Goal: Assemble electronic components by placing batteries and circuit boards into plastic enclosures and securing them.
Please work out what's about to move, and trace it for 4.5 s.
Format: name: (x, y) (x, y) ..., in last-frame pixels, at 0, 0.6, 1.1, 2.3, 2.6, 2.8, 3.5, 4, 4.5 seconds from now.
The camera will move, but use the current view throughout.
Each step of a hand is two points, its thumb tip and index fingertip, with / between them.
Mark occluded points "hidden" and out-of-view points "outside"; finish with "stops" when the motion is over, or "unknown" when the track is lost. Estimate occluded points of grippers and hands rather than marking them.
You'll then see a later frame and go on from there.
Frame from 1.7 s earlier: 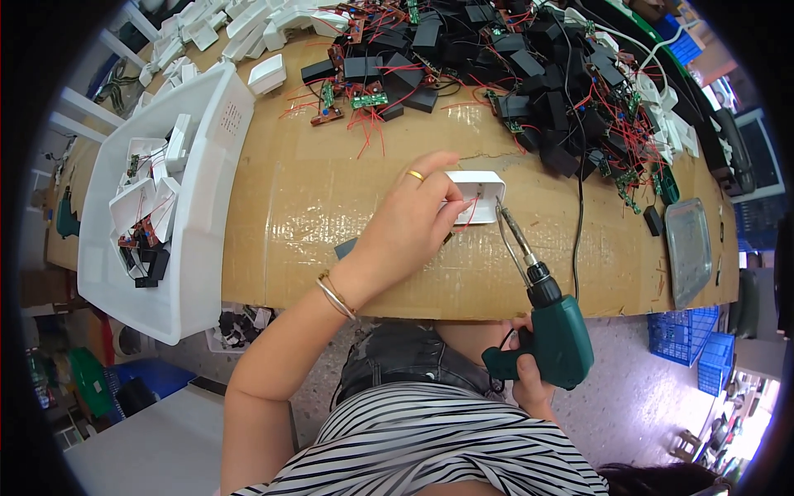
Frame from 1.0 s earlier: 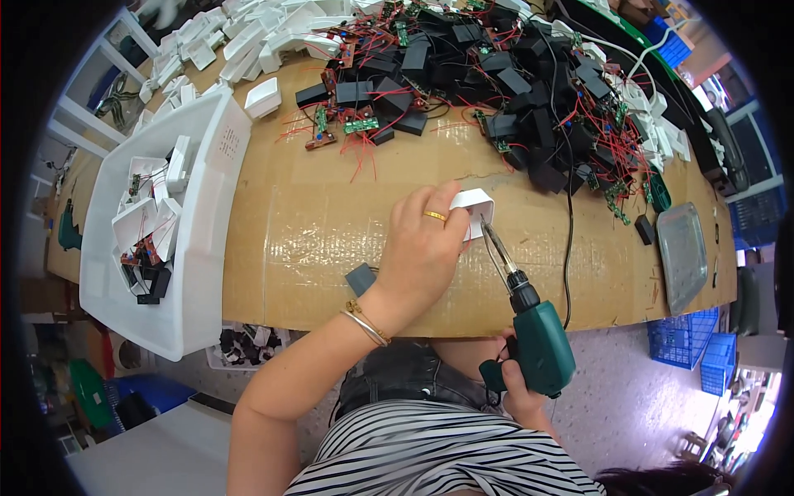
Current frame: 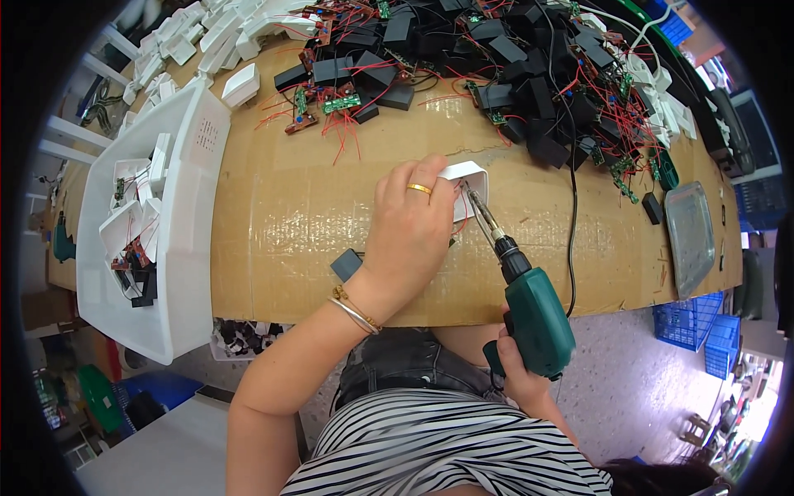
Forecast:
green soldering gun: (538, 317) (536, 301) (542, 300) (561, 330) (621, 329) (664, 320) (613, 263) stops
right hand: (496, 341)/(511, 316) (584, 365)/(605, 295) (532, 386)/(560, 288) (536, 389)/(540, 313) (591, 370)/(582, 320) (643, 377)/(607, 326) (648, 275)/(649, 241) (437, 234)/(399, 215) (414, 241)/(391, 214)

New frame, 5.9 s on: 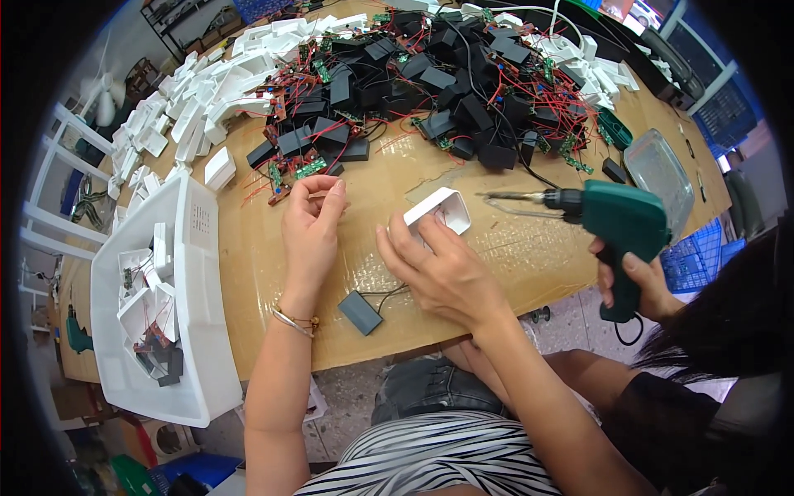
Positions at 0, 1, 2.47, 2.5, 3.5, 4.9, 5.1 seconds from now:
left hand: (340, 183)/(336, 183) (366, 196)/(360, 191) stops
right hand: (410, 267)/(387, 227) (428, 262)/(405, 230) (438, 247)/(409, 225) (439, 245)/(410, 224) (473, 252)/(472, 252) (483, 253)/(480, 244) (452, 277)/(452, 265)

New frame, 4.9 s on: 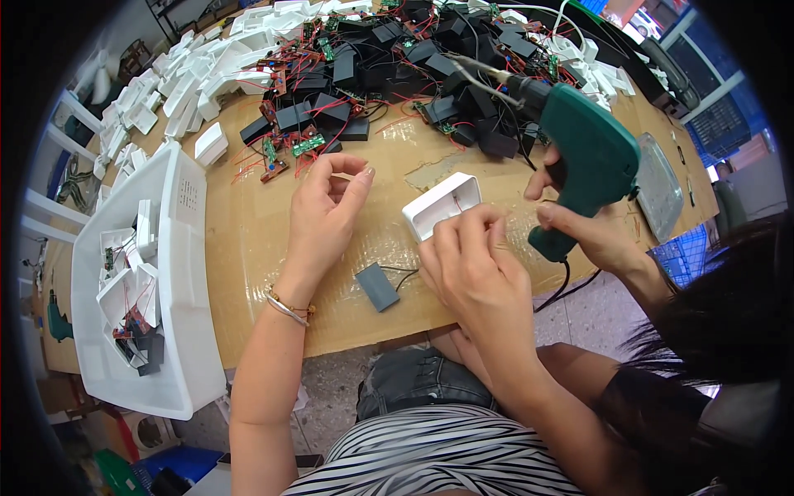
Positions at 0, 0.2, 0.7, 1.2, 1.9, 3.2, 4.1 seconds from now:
left hand: (369, 175)/(361, 170) (369, 175)/(361, 169) (371, 176)/(363, 170) (371, 175)/(363, 172) (372, 175)/(364, 171) (380, 183)/(371, 174) (302, 171)/(296, 163)
right hand: (484, 239)/(481, 230) (450, 262)/(451, 249) (442, 232)/(428, 229) (442, 229)/(437, 231) (443, 227)/(423, 224) (469, 232)/(417, 220) (157, 83)/(154, 82)

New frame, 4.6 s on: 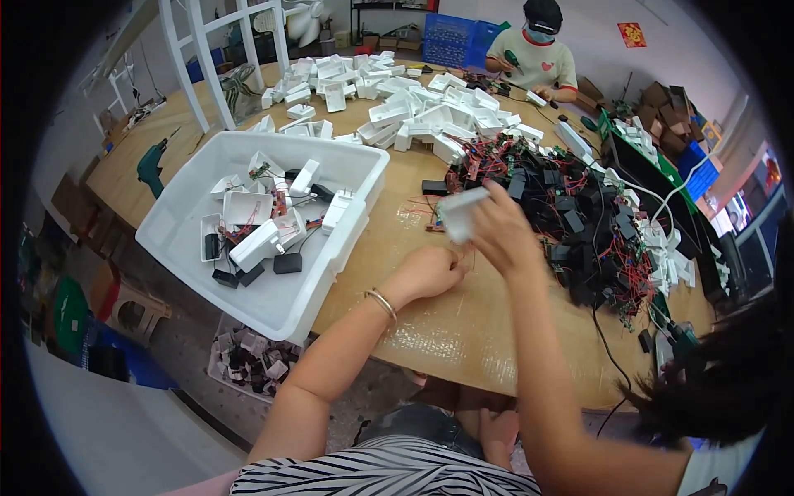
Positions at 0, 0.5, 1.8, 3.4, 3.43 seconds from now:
left hand: (466, 268)/(449, 276) (493, 270)/(464, 282) (535, 272)/(509, 304) (496, 237)/(501, 254) (497, 238)/(502, 254)
right hand: (483, 222)/(479, 218) (601, 310)/(590, 319) (544, 312)/(548, 305) (537, 330)/(537, 305) (539, 329)/(538, 306)

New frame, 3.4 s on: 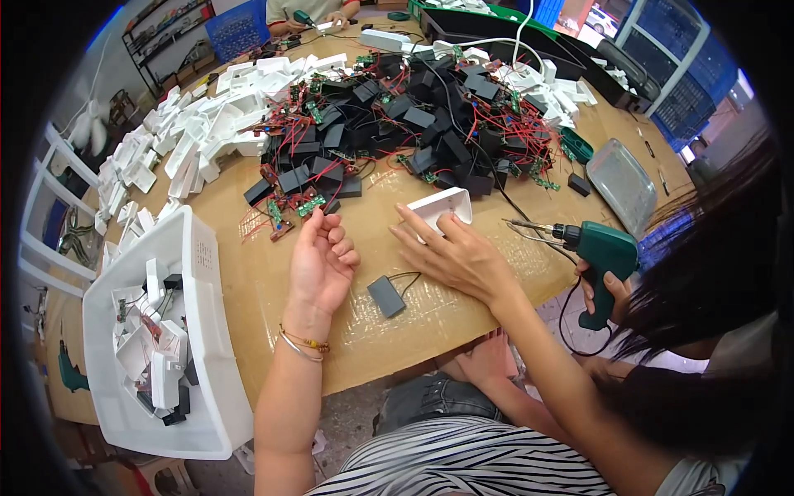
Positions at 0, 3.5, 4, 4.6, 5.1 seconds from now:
right hand: (428, 255)/(408, 236) (439, 245)/(417, 223) (438, 247)/(418, 225) (437, 249)/(418, 227) (432, 251)/(419, 234)

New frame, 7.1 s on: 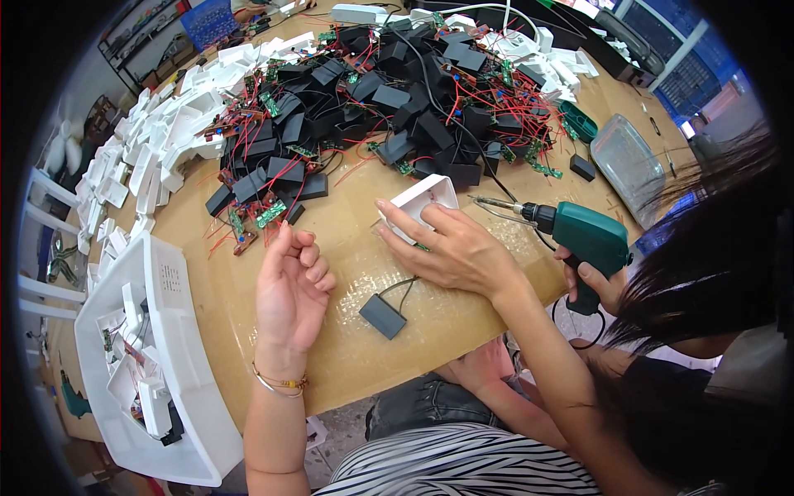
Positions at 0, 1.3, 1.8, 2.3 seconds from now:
right hand: (415, 253)/(386, 230) (409, 256)/(393, 233) (410, 246)/(387, 226) (443, 255)/(415, 233)

